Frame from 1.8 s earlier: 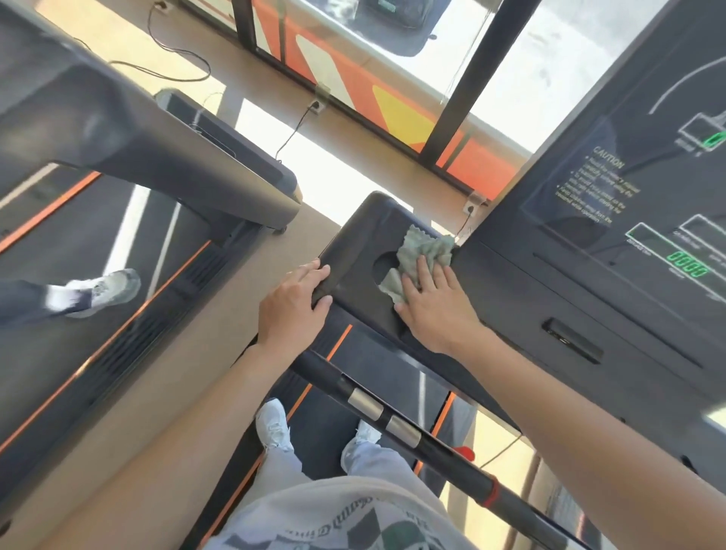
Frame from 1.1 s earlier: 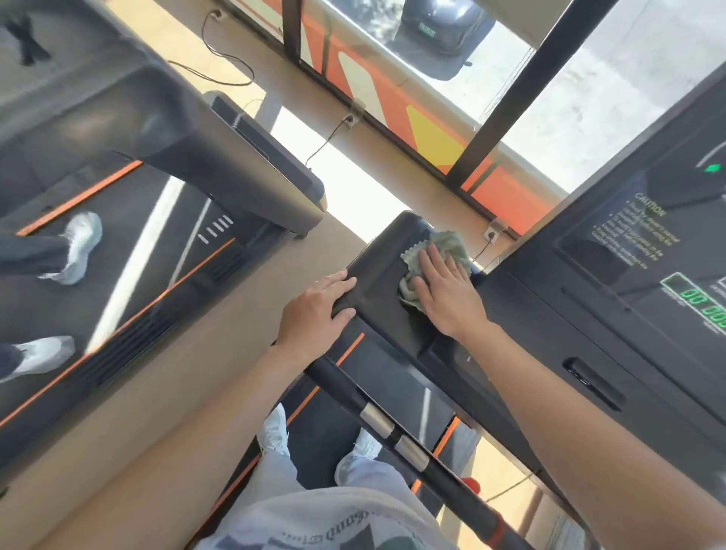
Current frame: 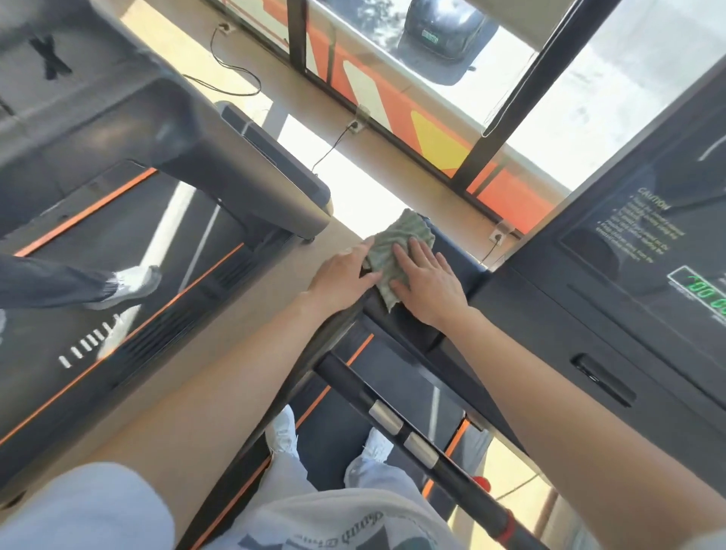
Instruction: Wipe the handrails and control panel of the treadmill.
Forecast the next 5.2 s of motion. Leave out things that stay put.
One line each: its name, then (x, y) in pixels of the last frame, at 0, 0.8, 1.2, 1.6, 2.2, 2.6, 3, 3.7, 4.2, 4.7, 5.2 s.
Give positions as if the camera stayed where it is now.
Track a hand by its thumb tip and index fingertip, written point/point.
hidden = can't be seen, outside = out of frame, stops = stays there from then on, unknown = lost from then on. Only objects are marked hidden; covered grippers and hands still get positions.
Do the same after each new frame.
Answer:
green cleaning cloth: (396, 248) (365, 284) (334, 317) (304, 356) (196, 469) (178, 501) outside outside outside (171, 500) (275, 385)
left hand: (380, 272)/(372, 237) (360, 303)/(349, 267) (336, 340)/(323, 290) (306, 380)/(273, 334) (195, 507)/(159, 485) (178, 531)/(138, 491) outside outside outside (153, 541)/(132, 487) (258, 409)/(251, 379)
right hand: (391, 279)/(398, 241) (363, 311)/(355, 276) (346, 347)/(327, 302) (324, 357)/(291, 326) (229, 484)/(196, 448) (209, 495)/(167, 475) outside outside outside (217, 488)/(190, 454) (303, 373)/(295, 350)

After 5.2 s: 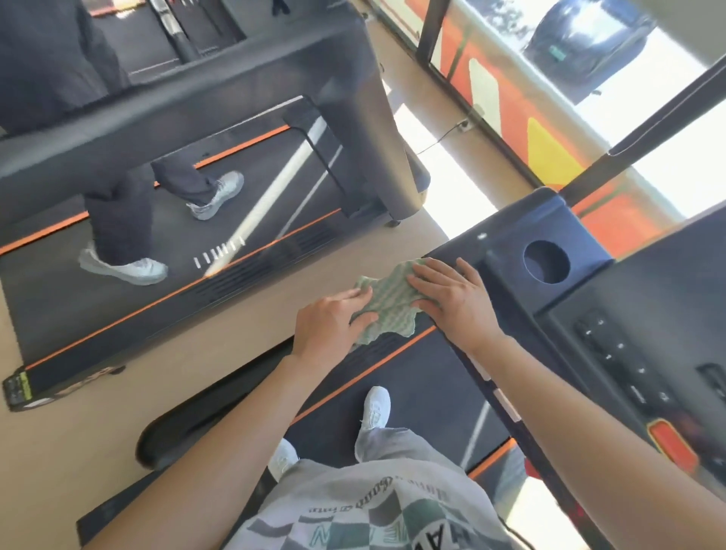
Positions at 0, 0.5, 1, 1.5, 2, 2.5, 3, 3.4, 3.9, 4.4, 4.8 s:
green cleaning cloth: (390, 301) (474, 255) (525, 216) (512, 222) (537, 195) (539, 187) (471, 225) (427, 250) (351, 296) (282, 342) (207, 387)
left hand: (376, 313)/(372, 289) (463, 259)/(458, 235) (500, 195)/(507, 194) (473, 230)/(482, 218) (516, 203)/(517, 196) (524, 190)/(517, 198) (457, 231)/(442, 260) (407, 259)/(407, 281) (325, 300)/(320, 327) (257, 347)/(246, 374) (182, 391)/(164, 421)
right hand: (415, 299)/(412, 277) (496, 250)/(493, 229) (562, 208)/(555, 205) (528, 252)/(524, 247) (541, 219)/(534, 198) (543, 200)/(530, 197) (492, 222)/(469, 222) (454, 250)/(433, 249) (380, 287)/(355, 290) (312, 335)/(291, 335) (236, 376)/(214, 377)

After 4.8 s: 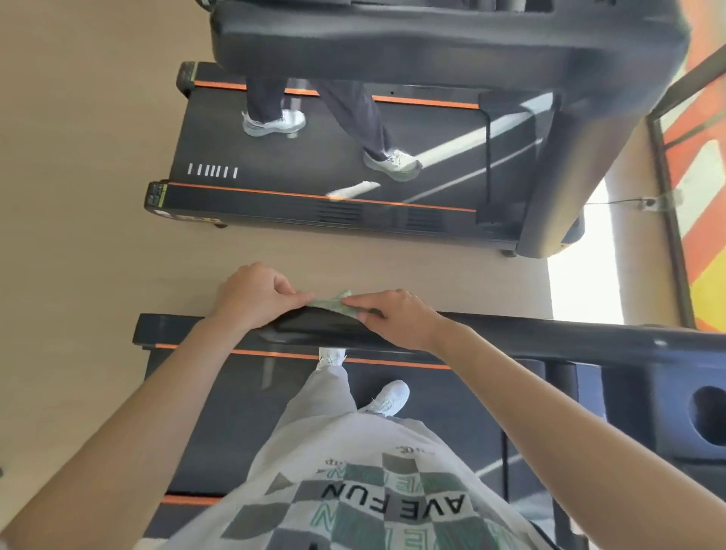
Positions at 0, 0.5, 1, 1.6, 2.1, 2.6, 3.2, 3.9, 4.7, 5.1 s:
green cleaning cloth: (334, 304) (304, 299) (297, 298) (364, 301) (468, 309) (555, 313) (670, 324) (616, 337) (559, 355) (585, 380)
left hand: (314, 294)/(288, 307) (280, 303)/(290, 299) (283, 296)/(282, 294) (352, 297)/(353, 300) (451, 309)/(452, 310) (540, 315)/(541, 318) (650, 324)/(649, 323) (600, 350)/(605, 330) (525, 364)/(541, 359) (545, 401)/(570, 393)
right hand: (361, 312)/(341, 299) (330, 304)/(314, 297) (319, 297)/(306, 294) (386, 304)/(372, 302) (487, 312)/(474, 311) (578, 317)/(560, 317) (692, 334)/(664, 319) (632, 366)/(634, 360) (577, 398)/(575, 379) (598, 417)/(584, 395)

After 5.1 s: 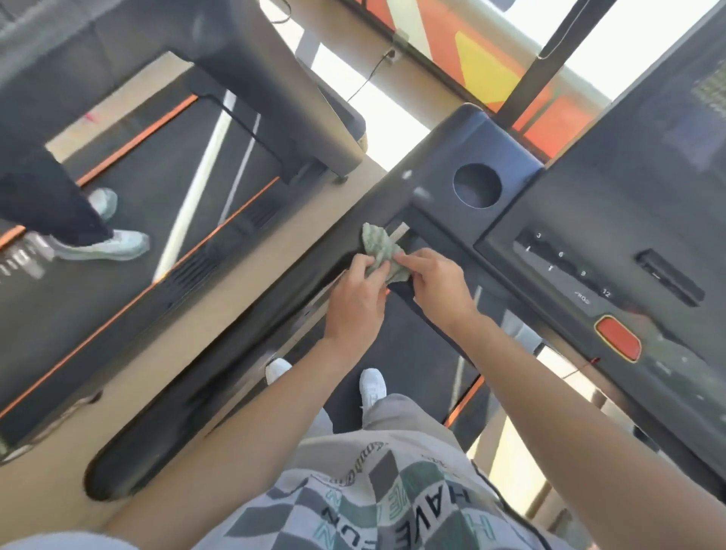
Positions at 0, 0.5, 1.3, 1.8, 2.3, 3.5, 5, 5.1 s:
green cleaning cloth: (383, 249) (405, 287) (340, 321) (355, 304) (319, 311) (318, 313) (297, 330) (307, 318)
left hand: (379, 290)/(386, 268) (388, 293)/(385, 272) (320, 314)/(322, 308) (279, 341)/(272, 318) (239, 359)/(231, 336) (227, 381)/(230, 347) (197, 401)/(206, 371) (186, 405)/(194, 378)
right hand: (409, 268)/(395, 259) (437, 285)/(423, 268) (373, 321)/(365, 309) (353, 309)/(356, 296) (313, 322)/(317, 310) (308, 316)/(320, 301) (286, 332)/(315, 309) (298, 321)/(324, 300)

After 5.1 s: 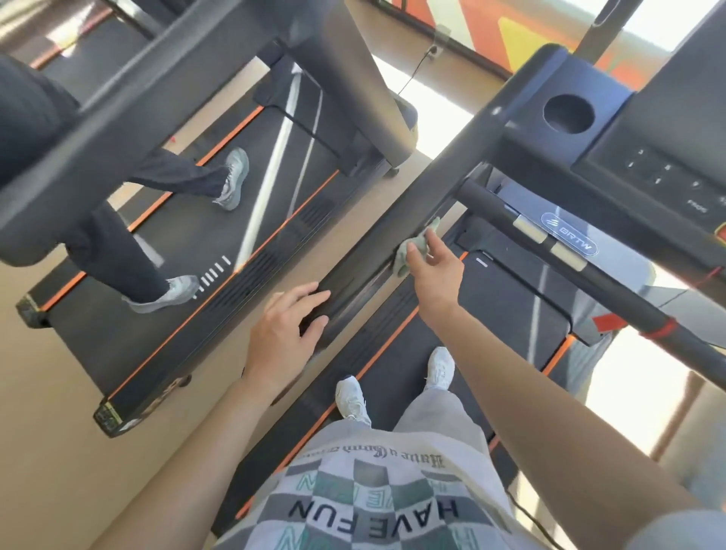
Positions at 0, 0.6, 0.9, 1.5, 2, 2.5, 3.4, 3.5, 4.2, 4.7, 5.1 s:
green cleaning cloth: (413, 248) (374, 266) (341, 276) (393, 260) (310, 373) (315, 365) (293, 396) (287, 401) (321, 364) (309, 378) (365, 317)
left hand: (319, 318)/(324, 295) (296, 338)/(295, 317) (293, 341)/(292, 321) (279, 352)/(278, 336) (275, 360)/(278, 332) (268, 371)/(273, 338) (268, 371)/(271, 341) (266, 371)/(270, 341) (265, 370)/(268, 342) (265, 369)/(269, 343) (271, 365)/(272, 345)
right hand: (407, 248)/(425, 233) (355, 294)/(371, 261) (343, 302)/(336, 282) (377, 286)/(391, 252) (297, 381)/(321, 354) (302, 377)/(315, 359) (316, 371)/(297, 376) (321, 371)/(294, 380) (354, 329)/(314, 346) (347, 329)/(307, 357) (400, 291)/(366, 299)

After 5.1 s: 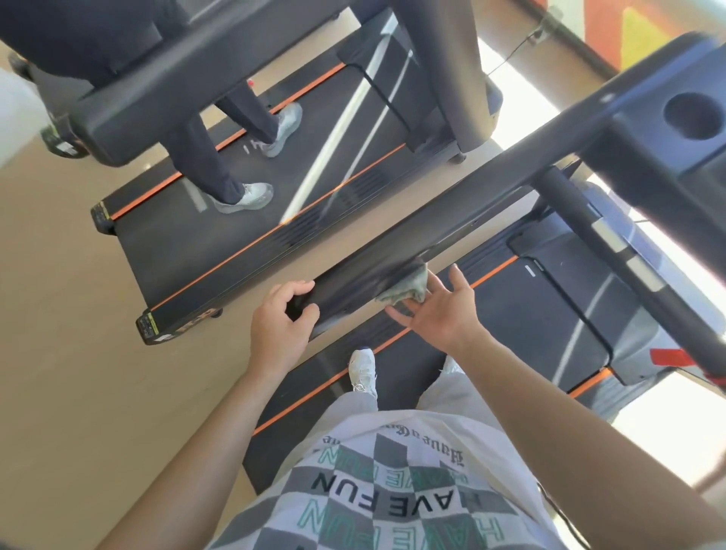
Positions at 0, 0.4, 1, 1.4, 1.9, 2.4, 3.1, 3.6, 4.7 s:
green cleaning cloth: (405, 287) (414, 281) (406, 290) (474, 237) (467, 246) (460, 250) (490, 226) (498, 220) (601, 211)
left hand: (309, 306)/(314, 287) (381, 276)/(361, 241) (388, 270)/(368, 240) (385, 270)/(366, 242) (386, 269)/(367, 242) (403, 259)/(393, 220) (466, 222)/(453, 175) (462, 225)/(451, 178) (482, 212)/(458, 180)
right hand: (448, 269)/(411, 270) (461, 256)/(424, 264) (449, 262)/(409, 272) (505, 216)/(480, 217) (505, 220)/(473, 227) (479, 236)/(461, 236) (471, 249)/(483, 217) (485, 225)/(509, 206) (601, 233)/(592, 224)

